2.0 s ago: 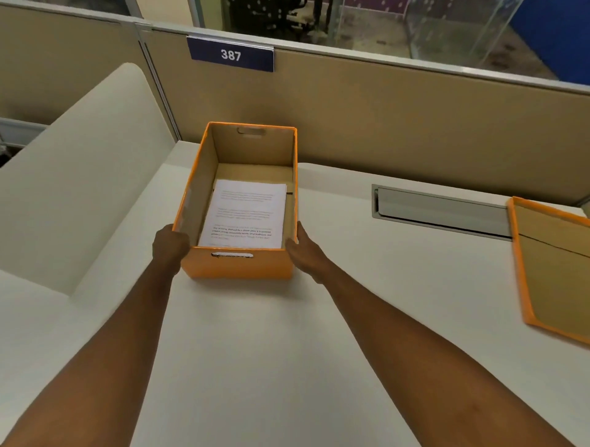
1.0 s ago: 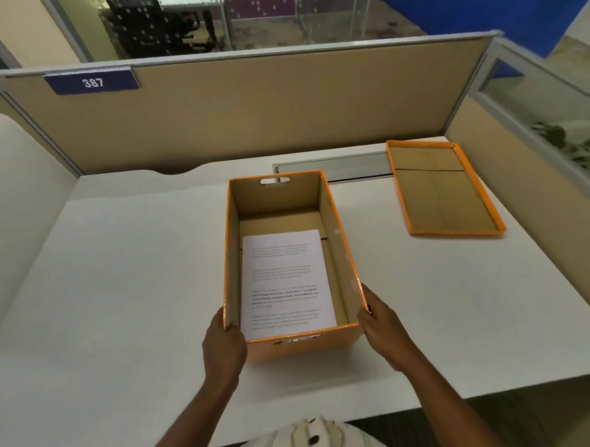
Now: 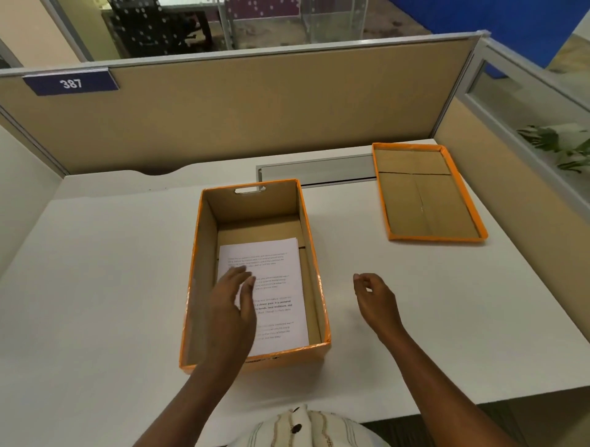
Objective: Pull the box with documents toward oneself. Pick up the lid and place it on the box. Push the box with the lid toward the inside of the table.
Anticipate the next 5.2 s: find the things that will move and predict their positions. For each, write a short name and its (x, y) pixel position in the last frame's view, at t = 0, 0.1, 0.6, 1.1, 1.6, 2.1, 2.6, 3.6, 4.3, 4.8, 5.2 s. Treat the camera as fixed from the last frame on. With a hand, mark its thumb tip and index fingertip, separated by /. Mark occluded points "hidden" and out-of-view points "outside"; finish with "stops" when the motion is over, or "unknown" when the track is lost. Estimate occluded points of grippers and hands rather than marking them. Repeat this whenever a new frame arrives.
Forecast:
orange box lid: (425, 192) (425, 192) (425, 192) (423, 195) (416, 188) (383, 167) (332, 183) (260, 236) (254, 251) (263, 251) (257, 259)
left hand: (249, 283)/(249, 273) (281, 263)/(284, 256) (380, 228)/(371, 245) (401, 228)/(383, 228) (399, 213)/(386, 221) (408, 137)/(393, 162) (333, 180)/(313, 169) (206, 273)/(198, 266) (193, 290)/(191, 280) (199, 302)/(189, 291) (201, 303)/(191, 295)
right hand: (357, 276)/(357, 276) (368, 265)/(368, 268) (450, 236)/(465, 240) (471, 233)/(491, 239) (467, 233)/(476, 226) (413, 185)/(428, 176) (354, 204)/(368, 185) (321, 260)/(330, 259) (300, 286)/(318, 279) (306, 298)/(323, 290) (303, 296)/(323, 286)

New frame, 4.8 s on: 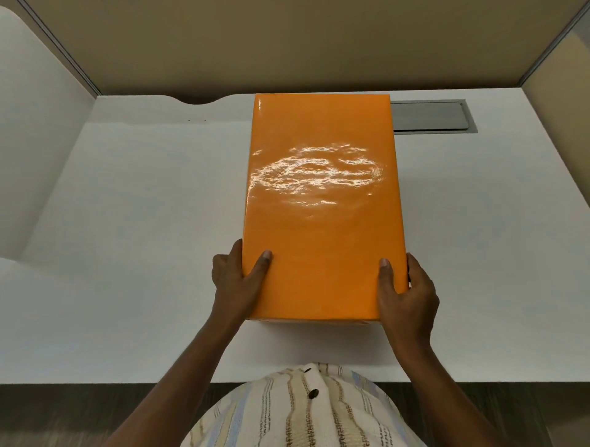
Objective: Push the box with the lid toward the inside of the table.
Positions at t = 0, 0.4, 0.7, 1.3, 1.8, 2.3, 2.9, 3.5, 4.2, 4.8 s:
orange cardboard box with documents: (318, 235) (318, 235) (318, 235) (318, 235) (318, 235) (318, 235) (318, 235) (322, 233) (250, 194) (110, 142)
orange box lid: (324, 203) (317, 210) (315, 210) (315, 211) (317, 209) (316, 213) (318, 208) (321, 209) (246, 170) (98, 99)
left hand: (265, 252)/(246, 237) (265, 252)/(247, 241) (256, 225)/(236, 215) (254, 197)/(252, 188) (269, 140)/(252, 125) (276, 143)/(257, 123) (261, 154)/(238, 152) (245, 276)/(242, 259) (156, 231)/(162, 216) (13, 152)/(27, 145)
right hand: (384, 262)/(396, 254) (377, 258)/(392, 249) (370, 243)/(398, 225) (373, 211)/(390, 201) (349, 153)/(365, 131) (345, 140)/(360, 123) (379, 140)/(386, 134) (403, 265)/(396, 241) (316, 213)/(313, 195) (128, 136)/(164, 126)

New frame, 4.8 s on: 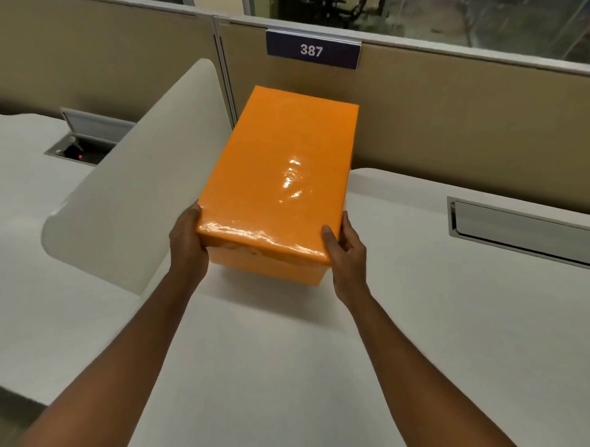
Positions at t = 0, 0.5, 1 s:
orange cardboard box with documents: (277, 210) (260, 200) (259, 199)
orange box lid: (286, 170) (265, 164) (263, 163)
left hand: (199, 209)/(209, 202) (176, 196)/(194, 191) (175, 190)/(193, 205)
right hand: (325, 228)/(342, 212) (297, 209)/(317, 199) (296, 206)/(315, 197)

